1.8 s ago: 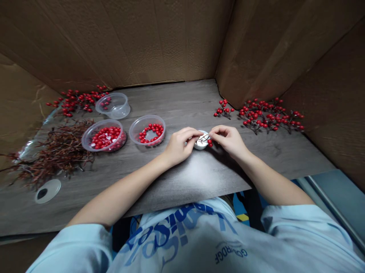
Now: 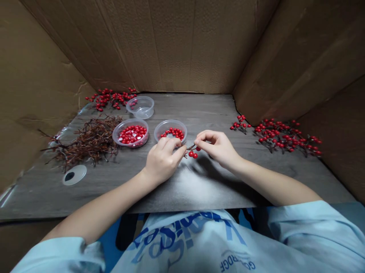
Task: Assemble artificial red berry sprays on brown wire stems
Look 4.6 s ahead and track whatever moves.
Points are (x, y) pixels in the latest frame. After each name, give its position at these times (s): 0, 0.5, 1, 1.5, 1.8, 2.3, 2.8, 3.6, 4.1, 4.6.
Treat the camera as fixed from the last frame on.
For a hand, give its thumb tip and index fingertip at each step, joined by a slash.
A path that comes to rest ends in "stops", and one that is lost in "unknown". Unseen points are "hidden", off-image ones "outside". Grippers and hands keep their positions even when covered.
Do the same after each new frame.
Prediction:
brown wire stem with red berries: (191, 150) (166, 147) (158, 139) (158, 138) (159, 138) (162, 140) (164, 141) (163, 141) (152, 132) (155, 134)
single red berry: hidden hidden hidden hidden (173, 126) (171, 137) (171, 141) (169, 143) (152, 124) (155, 125)
left hand: (185, 152)/(188, 148) (168, 149)/(169, 150) (163, 142)/(163, 146) (164, 142)/(162, 147) (164, 142)/(163, 148) (166, 145)/(165, 151) (167, 145)/(165, 152) (168, 145)/(164, 151) (158, 137)/(158, 142) (161, 138)/(160, 143)
right hand: (195, 142)/(197, 146) (176, 133)/(176, 133) (181, 128)/(178, 129) (180, 128)/(178, 129) (174, 124)/(173, 125) (173, 138)/(170, 136) (172, 142)/(171, 140) (172, 143)/(169, 142) (174, 126)/(172, 125) (176, 138)/(177, 132)

